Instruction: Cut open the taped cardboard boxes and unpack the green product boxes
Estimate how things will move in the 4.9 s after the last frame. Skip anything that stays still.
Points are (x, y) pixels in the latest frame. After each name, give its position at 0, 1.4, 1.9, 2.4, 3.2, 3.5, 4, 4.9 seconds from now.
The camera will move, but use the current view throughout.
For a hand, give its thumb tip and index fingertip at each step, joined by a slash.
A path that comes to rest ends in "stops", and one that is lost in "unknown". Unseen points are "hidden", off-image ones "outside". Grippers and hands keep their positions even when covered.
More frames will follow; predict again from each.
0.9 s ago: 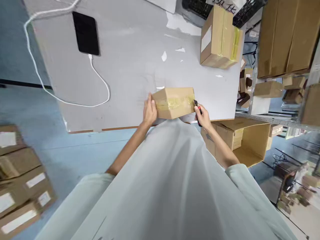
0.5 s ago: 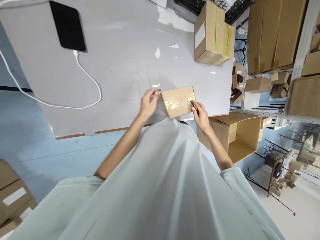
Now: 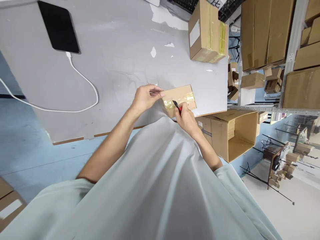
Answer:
red and black utility knife: (178, 108) hidden hidden hidden (194, 100) (192, 98) (193, 97) (197, 112)
left hand: (167, 94)/(163, 92) (163, 96)/(163, 93) (162, 95)/(163, 94) (160, 93)/(161, 91) (190, 98)/(188, 96) (190, 96)/(189, 95) (190, 98)/(191, 94) (189, 99)/(190, 94)

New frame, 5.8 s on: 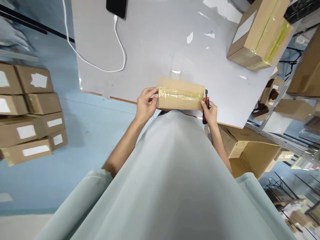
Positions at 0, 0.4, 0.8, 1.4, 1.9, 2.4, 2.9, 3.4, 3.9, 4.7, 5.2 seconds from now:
red and black utility knife: (206, 107) (208, 111) (184, 101) (176, 99) (176, 100) (182, 101) (183, 99) (202, 105) (217, 109) stops
left hand: (159, 94)/(162, 87) (165, 97)/(168, 87) (167, 98)/(168, 86) (166, 102)/(169, 87) (168, 101)/(169, 85) (168, 101)/(168, 85) (168, 100)/(169, 86) (171, 100)/(168, 86) unknown
right hand: (202, 100)/(201, 105) (204, 106)/(204, 110) (181, 100)/(183, 100) (171, 101)/(176, 100) (175, 101)/(176, 99) (177, 101)/(175, 100) (166, 102)/(170, 97) unknown

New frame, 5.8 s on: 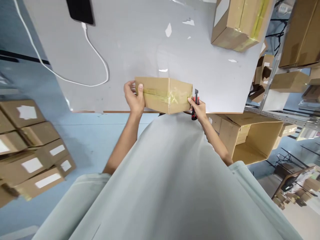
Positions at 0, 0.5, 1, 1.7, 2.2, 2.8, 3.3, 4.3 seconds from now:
small taped cardboard box: (164, 95) (183, 96) (183, 97) (182, 97) (183, 96) (188, 100) (187, 101) (186, 96)
red and black utility knife: (195, 105) (205, 97) (176, 105) (173, 105) (168, 105) (173, 108) (198, 114) (206, 105)
left hand: (141, 82)/(135, 82) (165, 80)/(168, 82) (169, 89)/(169, 86) (168, 89)/(170, 87) (168, 88)/(171, 87) (173, 90)/(176, 90) (181, 93)/(182, 89) (199, 105)/(201, 103)
right hand: (187, 96)/(190, 102) (198, 95)/(202, 97) (174, 105)/(173, 107) (172, 106)/(172, 108) (170, 110)/(173, 111) (176, 115)/(176, 116) (196, 115)/(194, 112) (205, 108)/(206, 101)

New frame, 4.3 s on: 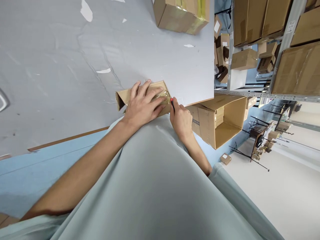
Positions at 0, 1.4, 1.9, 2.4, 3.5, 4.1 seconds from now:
small taped cardboard box: (145, 99) (138, 105) (120, 100) (139, 78) (143, 83) (139, 83)
red and black utility knife: (173, 103) (181, 85) (182, 91) stops
left hand: (165, 105)/(166, 102) (125, 109)/(105, 99) (79, 101)/(65, 100) unknown
right hand: (172, 106)/(173, 98) (179, 90)/(180, 84) (161, 86)/(152, 90) (169, 73)/(165, 72) (170, 78)/(159, 62) (154, 90)/(151, 84)

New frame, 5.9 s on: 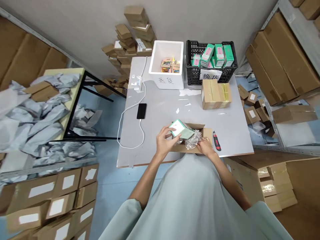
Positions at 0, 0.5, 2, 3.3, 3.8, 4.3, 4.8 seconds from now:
green product box: (181, 130) (168, 131) (176, 142) (181, 124) (185, 127) (183, 131) (184, 128)
clear plastic cushioning wrap: (193, 139) (193, 138) hidden (200, 143) stops
left hand: (179, 135)/(176, 131) (151, 134)/(147, 134) (157, 149)/(163, 146) (183, 139)/(175, 136) (181, 140)/(189, 139) (175, 145)/(178, 139) (180, 146)/(177, 140)
right hand: (196, 144)/(197, 146) (190, 142)/(191, 129) (179, 138)/(181, 136) (198, 108)/(193, 110) (190, 116)/(190, 109) (195, 119)/(191, 116) (192, 117)/(192, 115)

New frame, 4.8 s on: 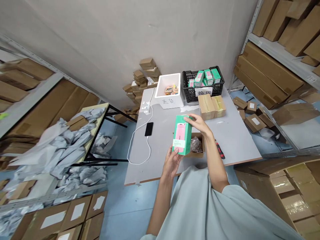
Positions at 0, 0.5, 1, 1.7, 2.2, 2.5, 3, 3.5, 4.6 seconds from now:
green product box: (182, 135) (182, 134) (182, 134) (182, 133) (183, 134) (181, 131) (174, 146) (183, 126) (198, 143)
left hand: (177, 147)/(176, 144) (177, 147)/(173, 145) (178, 146)/(174, 140) (180, 146)/(174, 142) (178, 147)/(176, 142) (175, 143)/(174, 141) (161, 128)/(170, 131) (167, 138)/(169, 134) (189, 146)/(189, 139)
right hand: (183, 119)/(185, 119) (181, 120)/(185, 120) (181, 120)/(184, 117) (181, 119)/(184, 116) (183, 121)/(185, 116) (179, 120)/(183, 115) (177, 165)/(177, 167) (195, 114)/(197, 117) (203, 133)/(206, 134)

